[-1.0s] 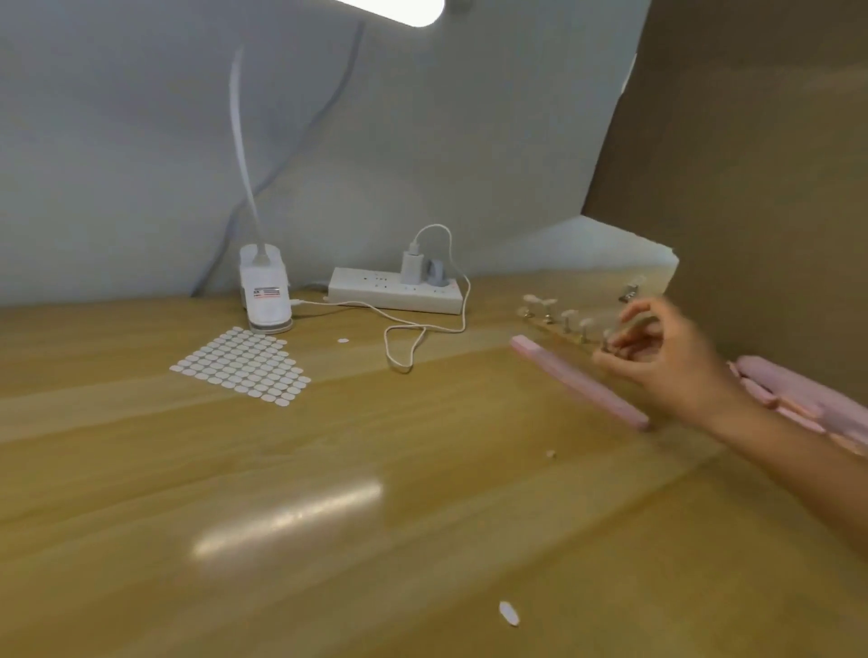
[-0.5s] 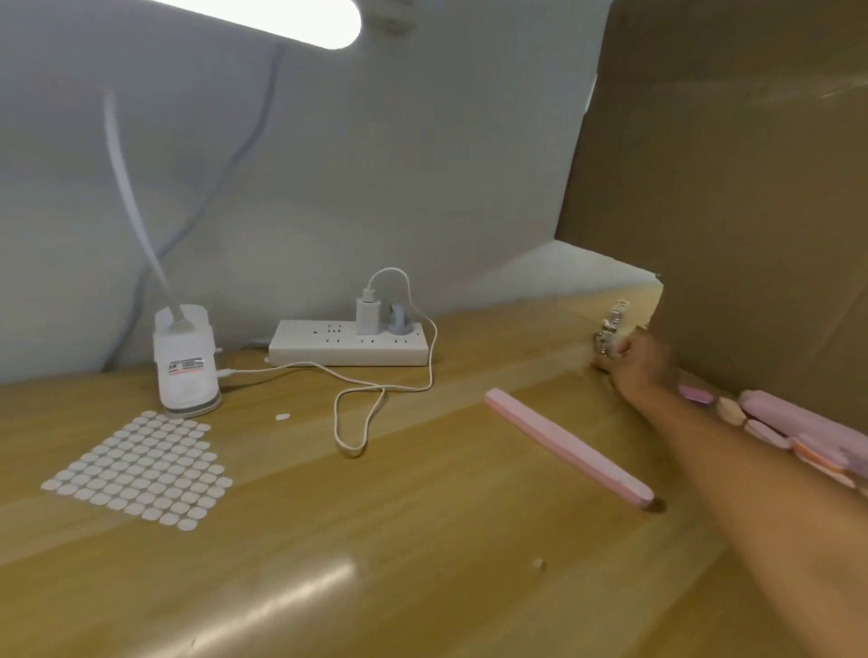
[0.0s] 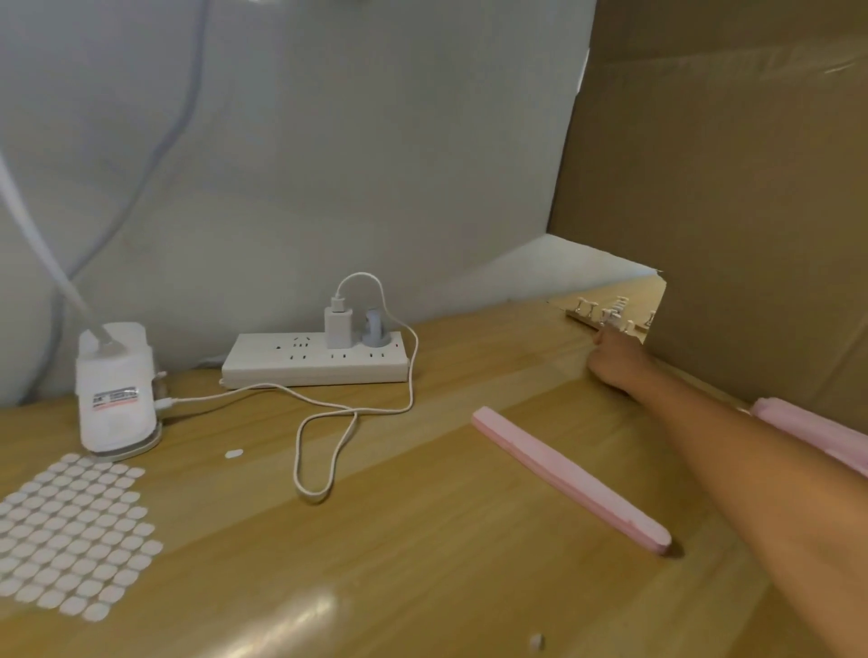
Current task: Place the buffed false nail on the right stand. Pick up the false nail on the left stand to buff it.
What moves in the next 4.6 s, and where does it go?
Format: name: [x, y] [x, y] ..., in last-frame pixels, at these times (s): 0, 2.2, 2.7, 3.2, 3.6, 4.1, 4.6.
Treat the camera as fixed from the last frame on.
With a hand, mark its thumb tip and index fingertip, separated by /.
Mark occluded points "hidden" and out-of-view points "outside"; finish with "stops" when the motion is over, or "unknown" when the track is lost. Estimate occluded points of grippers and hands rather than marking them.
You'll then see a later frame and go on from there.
pink nail buffer: [570, 479] [570, 479] [570, 479] [449, 580] outside outside outside

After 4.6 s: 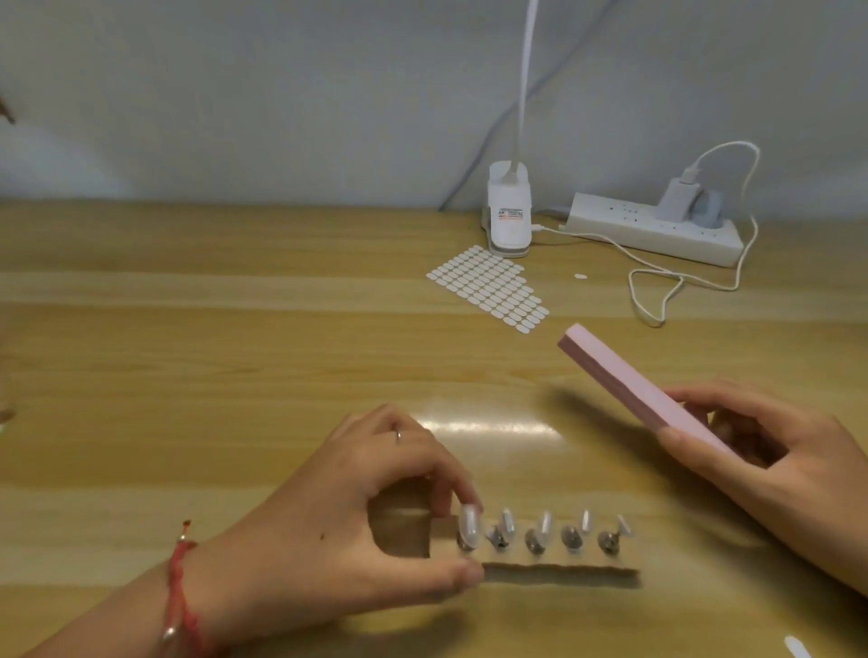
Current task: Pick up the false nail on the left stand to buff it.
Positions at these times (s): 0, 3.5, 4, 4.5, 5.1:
pink nail buffer: [658, 408] hidden [602, 490] [605, 487] [734, 321]
false nail on metal holder: [468, 525] hidden hidden [491, 425] [495, 427]

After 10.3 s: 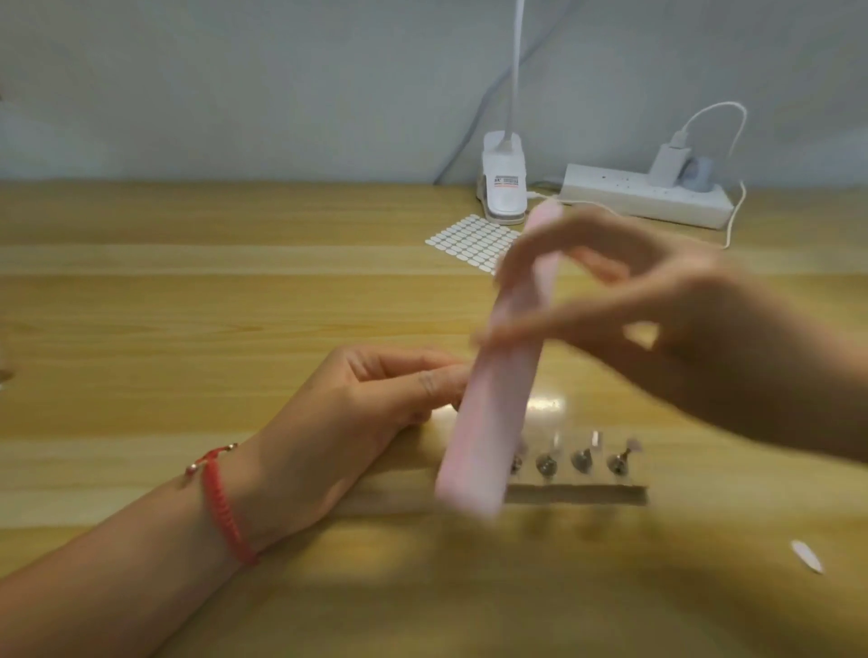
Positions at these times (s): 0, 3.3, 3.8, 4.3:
pink nail buffer: [507, 353] [484, 419] [498, 361] [513, 303]
left hand: [490, 411]/[507, 396] [461, 388]/[482, 388] [484, 412]/[482, 376] [462, 384]/[489, 382]
right hand: [537, 336]/[471, 327] [525, 353]/[448, 387] unknown

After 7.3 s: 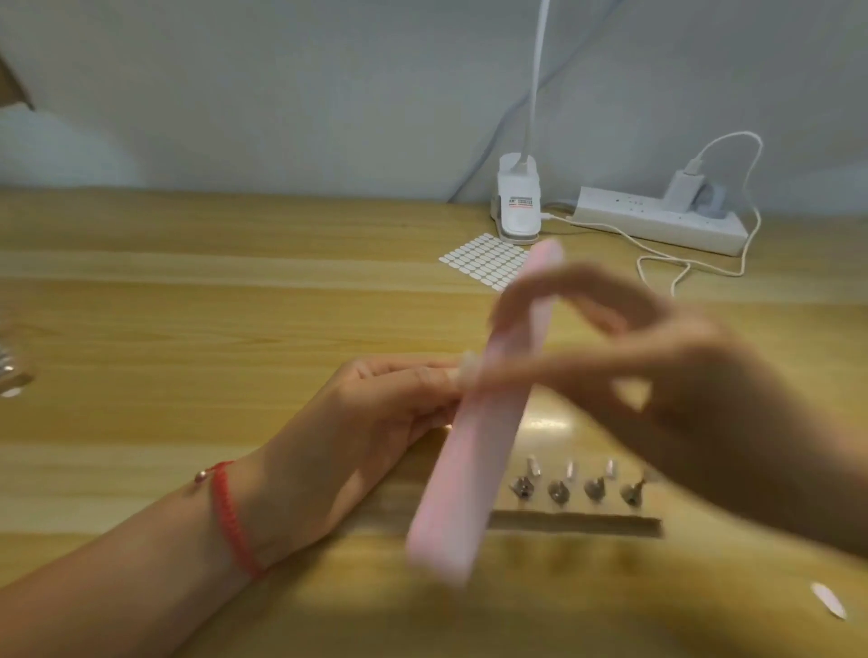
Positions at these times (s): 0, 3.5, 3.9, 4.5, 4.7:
pink nail buffer: [491, 404] [532, 398] [553, 377] [552, 365] [562, 368]
left hand: [471, 409]/[510, 399] [526, 423]/[546, 375] [494, 392]/[487, 348] [522, 405]/[516, 364] [493, 380]/[502, 365]
right hand: [532, 362]/[471, 376] [384, 445]/[282, 371] [569, 439]/[489, 349] [587, 431]/[490, 352] [587, 428]/[496, 345]

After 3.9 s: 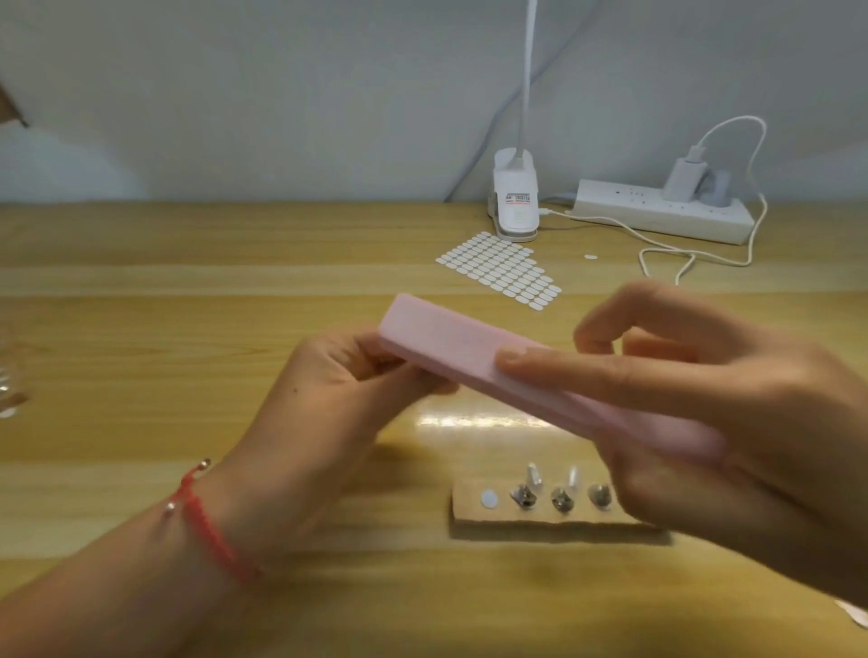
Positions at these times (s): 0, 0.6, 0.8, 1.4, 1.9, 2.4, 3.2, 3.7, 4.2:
pink nail buffer: [549, 383] [547, 371] [557, 373] [610, 262] [589, 317] [550, 374] [607, 314] [593, 329] [592, 329]
false nail on metal holder: hidden hidden hidden [471, 335] [502, 404] [503, 386] [504, 357] [468, 551] [474, 513]
left hand: [489, 400]/[482, 352] [518, 413]/[511, 369] [487, 388]/[496, 371] [489, 373]/[494, 345] [502, 425]/[512, 430] [496, 409]/[525, 412] [501, 398]/[512, 372] [487, 603]/[433, 513] [516, 569]/[488, 457]
right hand: [569, 446]/[481, 356] [585, 439]/[482, 359] [586, 436]/[487, 351] [646, 277]/[607, 189] [605, 316]/[532, 304] [501, 233]/[423, 209] [641, 309]/[596, 281] [632, 318]/[589, 292] [632, 321]/[584, 293]

